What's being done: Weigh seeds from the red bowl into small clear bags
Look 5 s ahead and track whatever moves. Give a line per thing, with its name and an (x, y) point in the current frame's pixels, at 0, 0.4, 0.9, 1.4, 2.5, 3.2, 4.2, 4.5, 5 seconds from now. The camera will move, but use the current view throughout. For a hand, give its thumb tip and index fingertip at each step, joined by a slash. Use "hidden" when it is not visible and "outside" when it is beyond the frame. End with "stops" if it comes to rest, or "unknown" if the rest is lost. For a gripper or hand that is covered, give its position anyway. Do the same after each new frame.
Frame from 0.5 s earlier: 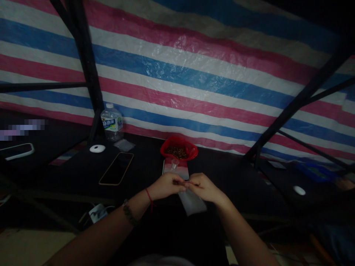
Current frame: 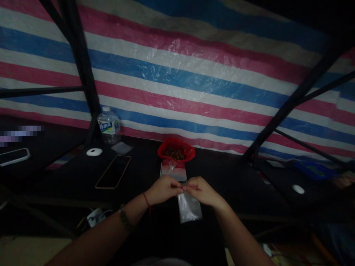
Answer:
small clear zip bag: (189, 206) (192, 217) (188, 218) (191, 204) (194, 198) (189, 198) (210, 186) (219, 191) (220, 192)
left hand: (185, 191)/(181, 197) (187, 197)/(179, 204) (186, 199)/(179, 204) (186, 192)/(178, 200) (190, 190)/(184, 197) (189, 187)/(191, 196) (200, 184)/(204, 176) (206, 190)/(211, 186) (205, 193)/(210, 188)
right hand: (183, 189)/(193, 197) (184, 194)/(195, 201) (185, 196)/(193, 203) (191, 190)/(196, 200) (195, 186)/(195, 196) (196, 187)/(193, 195) (214, 188)/(209, 188) (220, 195)/(218, 189) (217, 197)/(217, 188)

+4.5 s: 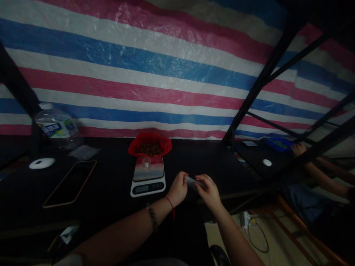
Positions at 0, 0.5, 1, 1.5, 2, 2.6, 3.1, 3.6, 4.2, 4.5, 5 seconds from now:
small clear zip bag: (192, 183) (195, 182) (193, 184) (183, 187) (176, 191) (178, 210) (171, 196) (177, 165) (169, 167) (169, 167) hidden
left hand: (184, 182)/(188, 176) (184, 185)/(188, 179) (189, 182)/(190, 179) (181, 184)/(182, 183) (173, 183)/(175, 185) (176, 200)/(173, 202) (169, 190)/(167, 196) (146, 152)/(149, 150) (138, 143)/(139, 142) (139, 148)/(140, 145) (135, 149)/(136, 139)
right hand: (197, 184)/(195, 179) (195, 187)/(195, 177) (195, 182)/(194, 184) (189, 183)/(189, 183) (190, 180)/(186, 177) (174, 191)/(181, 199) (174, 181)/(180, 191) (182, 157)/(181, 162) (174, 153)/(171, 151) (154, 149)/(149, 148) (153, 150)/(151, 146)

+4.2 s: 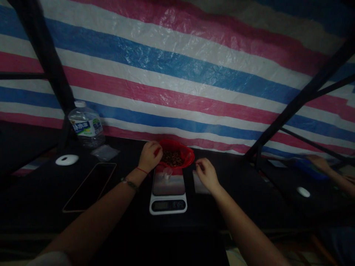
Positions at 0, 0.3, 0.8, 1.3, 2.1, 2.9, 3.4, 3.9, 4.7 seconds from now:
small clear plastic cup: (167, 174) (167, 174) (167, 174) (167, 174) (165, 157) stops
left hand: (160, 150)/(161, 149) (160, 155)/(161, 152) (156, 156)/(159, 145) (170, 180)/(172, 169) (169, 160)/(169, 153) (169, 159)/(169, 155) (170, 159)/(170, 153) (164, 153)/(165, 146) (167, 157)/(166, 148)
right hand: (197, 166)/(195, 164) (176, 158)/(170, 156) (173, 159)/(171, 154) unknown

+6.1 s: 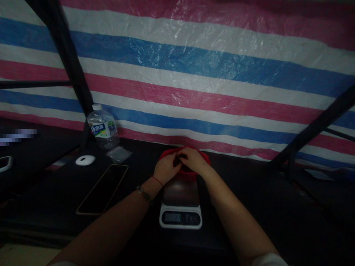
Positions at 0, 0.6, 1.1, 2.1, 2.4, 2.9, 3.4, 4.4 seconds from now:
right hand: (181, 158)/(176, 157) (181, 157)/(178, 155) (186, 156)/(178, 150) (183, 158)/(179, 159) (180, 160)/(175, 157) (181, 154)/(178, 153) (185, 151)/(182, 149) (182, 154)/(179, 153)

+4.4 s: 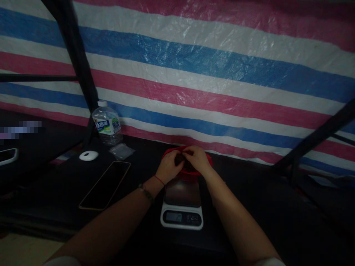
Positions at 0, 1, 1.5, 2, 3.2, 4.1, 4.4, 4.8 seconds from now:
left hand: (182, 162)/(182, 155) (179, 156)/(177, 148) (175, 153)/(178, 148) (179, 156)/(182, 154) (179, 157)/(179, 149) stops
right hand: (185, 153)/(182, 152) (183, 159)/(178, 148) (183, 156)/(181, 148) (182, 161)/(178, 151) (185, 158)/(180, 149) (185, 165)/(180, 165) (183, 165)/(179, 164) (186, 161)/(184, 162)

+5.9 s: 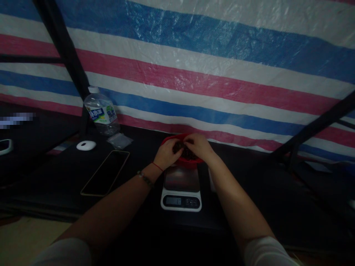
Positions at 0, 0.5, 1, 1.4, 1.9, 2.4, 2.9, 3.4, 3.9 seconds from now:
small clear plastic cup: (178, 147) (178, 148) (178, 147) (174, 145) (176, 146) (181, 152) (184, 160) (179, 150) (176, 145)
left hand: (181, 149)/(181, 141) (182, 150)/(182, 142) (181, 149)/(181, 141) (178, 145)/(177, 139) (180, 147)/(179, 139) (184, 157)/(188, 146) (186, 164)/(193, 153) (184, 154)/(181, 148) (179, 146)/(178, 139)
right hand: (186, 142)/(183, 142) (184, 144)/(181, 143) (190, 139)/(186, 139) (199, 159)/(196, 158) (202, 150)/(199, 148) (197, 154)/(192, 146) (202, 153)/(195, 145) (198, 156)/(193, 154) (198, 155)/(192, 148)

